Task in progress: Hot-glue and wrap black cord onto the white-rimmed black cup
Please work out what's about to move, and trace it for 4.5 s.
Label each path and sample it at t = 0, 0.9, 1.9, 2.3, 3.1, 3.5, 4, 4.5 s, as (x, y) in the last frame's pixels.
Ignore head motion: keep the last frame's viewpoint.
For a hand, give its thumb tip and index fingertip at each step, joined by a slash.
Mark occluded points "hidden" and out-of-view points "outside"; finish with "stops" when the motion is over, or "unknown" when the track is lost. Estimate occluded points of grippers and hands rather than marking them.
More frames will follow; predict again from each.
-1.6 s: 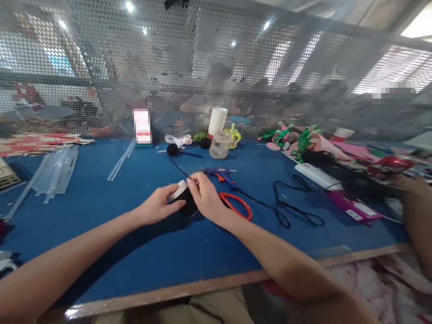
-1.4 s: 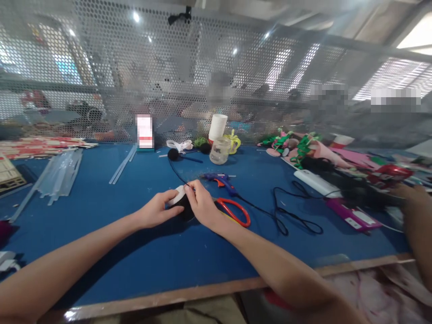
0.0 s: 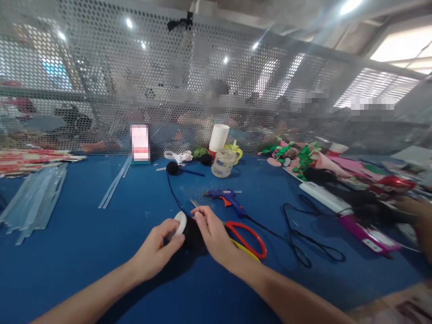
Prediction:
white-rimmed black cup: (188, 230) (189, 231) (201, 239) (200, 232) (191, 223) (188, 219) stops
blue hot glue gun: (225, 198) (225, 198) (225, 198) (225, 197) (226, 196) (229, 188) (222, 224) (219, 225)
black cord: (177, 200) (178, 204) (174, 201) (171, 200) (170, 199) stops
left hand: (183, 233)/(183, 241) (185, 233)/(183, 242) (191, 244)/(187, 257) (187, 239)/(188, 250) (180, 225)/(175, 235) (177, 224)/(174, 232) stops
right hand: (198, 214)/(193, 214) (196, 215)/(188, 216) (174, 207)/(174, 219) (181, 178)/(188, 186) (227, 200)/(232, 205) (224, 201)/(226, 206) (216, 231)/(216, 234) (214, 233)/(216, 233)

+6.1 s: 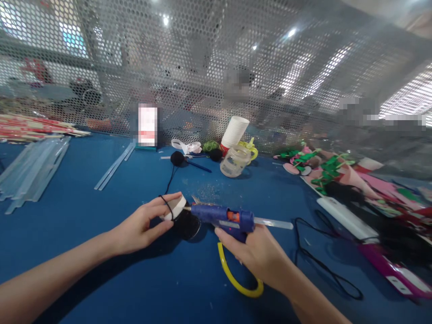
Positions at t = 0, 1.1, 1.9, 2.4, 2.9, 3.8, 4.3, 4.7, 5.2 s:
white-rimmed black cup: (184, 220) (183, 220) (184, 221) (183, 221) (185, 220) (187, 223) (186, 224) (188, 225) (190, 231)
blue hot glue gun: (225, 219) (221, 230) (225, 218) (223, 223) (224, 205) (228, 201) (230, 198) stops
black cord: (167, 190) (168, 190) (169, 190) (169, 190) (168, 190) (165, 193) (184, 189) (194, 188) (193, 191)
left hand: (172, 221)/(168, 229) (172, 221)/(168, 229) (172, 221)/(168, 229) (172, 221)/(167, 229) (172, 221)/(168, 230) (174, 230)/(176, 235) (175, 226)/(174, 230) (175, 226)/(175, 233) (177, 230)/(179, 239)
right hand: (218, 231)/(213, 232) (223, 243)/(211, 241) (218, 226)/(216, 231) (219, 238)/(214, 238) (219, 216)/(221, 225) (196, 197)/(194, 201) (189, 199)/(191, 206) (196, 198)/(197, 199) (194, 200)/(194, 203)

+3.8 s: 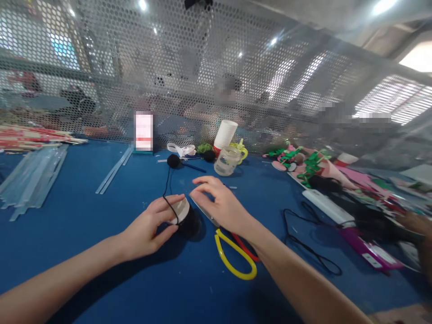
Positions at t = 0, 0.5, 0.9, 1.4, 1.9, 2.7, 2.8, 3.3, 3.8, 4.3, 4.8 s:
blue hot glue gun: (221, 194) (222, 191) (222, 191) (222, 191) (222, 191) (222, 191) (222, 191) (222, 191) (219, 190) (225, 174) (217, 206)
black cord: (165, 193) (182, 187) (191, 187) (190, 190) (188, 188) (182, 190) (182, 191) (181, 192) (171, 187) stops
left hand: (175, 225)/(177, 229) (175, 221)/(175, 225) (176, 221)/(175, 228) (178, 224)/(180, 232) (177, 224)/(182, 231) (180, 224)/(176, 231) (179, 224)/(175, 231) (181, 222)/(180, 230) (174, 214)/(174, 220) (175, 216)/(175, 221) (174, 214)/(172, 222)
right hand: (193, 194)/(191, 198) (186, 195)/(189, 202) (193, 195)/(194, 197) (192, 197)/(192, 201) (194, 196)/(195, 207) (186, 207)/(188, 211) (189, 206)/(189, 210) (184, 211)/(186, 216) (228, 195)/(224, 193) (223, 188)/(224, 185) (208, 217)/(212, 223)

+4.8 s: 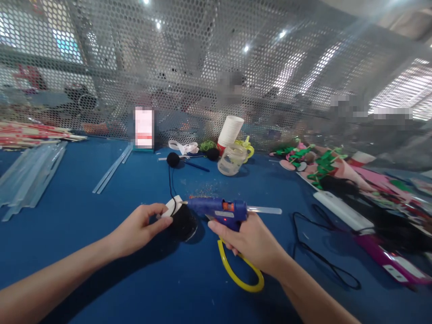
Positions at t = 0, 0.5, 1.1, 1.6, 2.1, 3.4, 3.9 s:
blue hot glue gun: (220, 211) (219, 217) (217, 224) (218, 223) hidden (221, 209) (217, 217)
right hand: (210, 222)/(214, 228) (209, 228)/(212, 225) stops

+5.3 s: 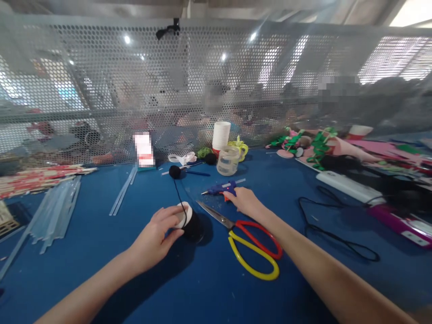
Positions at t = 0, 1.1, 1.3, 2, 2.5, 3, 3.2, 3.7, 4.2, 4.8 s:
white-rimmed black cup: (190, 222) (196, 227) (196, 229) (192, 226) (195, 229) (197, 230) (197, 229) (190, 231) (189, 232) (196, 225)
blue hot glue gun: (222, 190) (231, 193) (231, 193) (231, 193) (231, 193) (231, 193) (231, 193) (231, 193) (231, 193) (226, 192)
black cord: (180, 198) (194, 188) (195, 191) (196, 190) (196, 192) (195, 193) (197, 192) (189, 197) stops
left hand: (181, 228)/(180, 236) (185, 227)/(190, 226) (186, 228)/(194, 226) (184, 222)/(185, 228) (185, 228)/(189, 234) (184, 231)/(187, 238) (187, 234)/(190, 236) (195, 227)/(193, 236) (192, 227)/(190, 238) (188, 227)/(187, 238)
right hand: (225, 193)/(230, 201) (198, 200)/(198, 203) (199, 201)/(198, 206) (201, 202)/(201, 206) (200, 202)/(200, 207) (199, 202)/(201, 212) (200, 201)/(202, 211) (192, 217)/(193, 220) (191, 219)/(192, 224) (233, 195)/(235, 197)

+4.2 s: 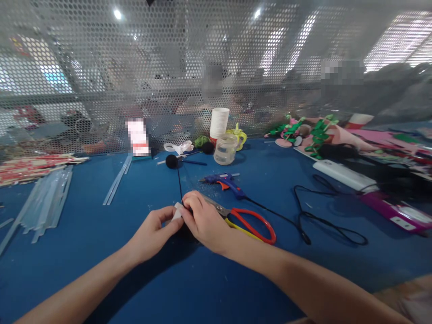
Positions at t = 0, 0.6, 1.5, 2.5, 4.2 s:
white-rimmed black cup: (182, 221) (189, 214) (188, 213) stops
blue hot glue gun: (225, 182) (221, 181) (218, 186) (221, 203) hidden
left hand: (185, 216)/(183, 227) (181, 216)/(180, 226) (179, 215)/(181, 221) (179, 213)/(175, 224) (179, 214)/(176, 225)
right hand: (184, 208)/(185, 213) (228, 184)/(230, 186) (219, 203)/(215, 204) (218, 215)/(228, 225) unknown

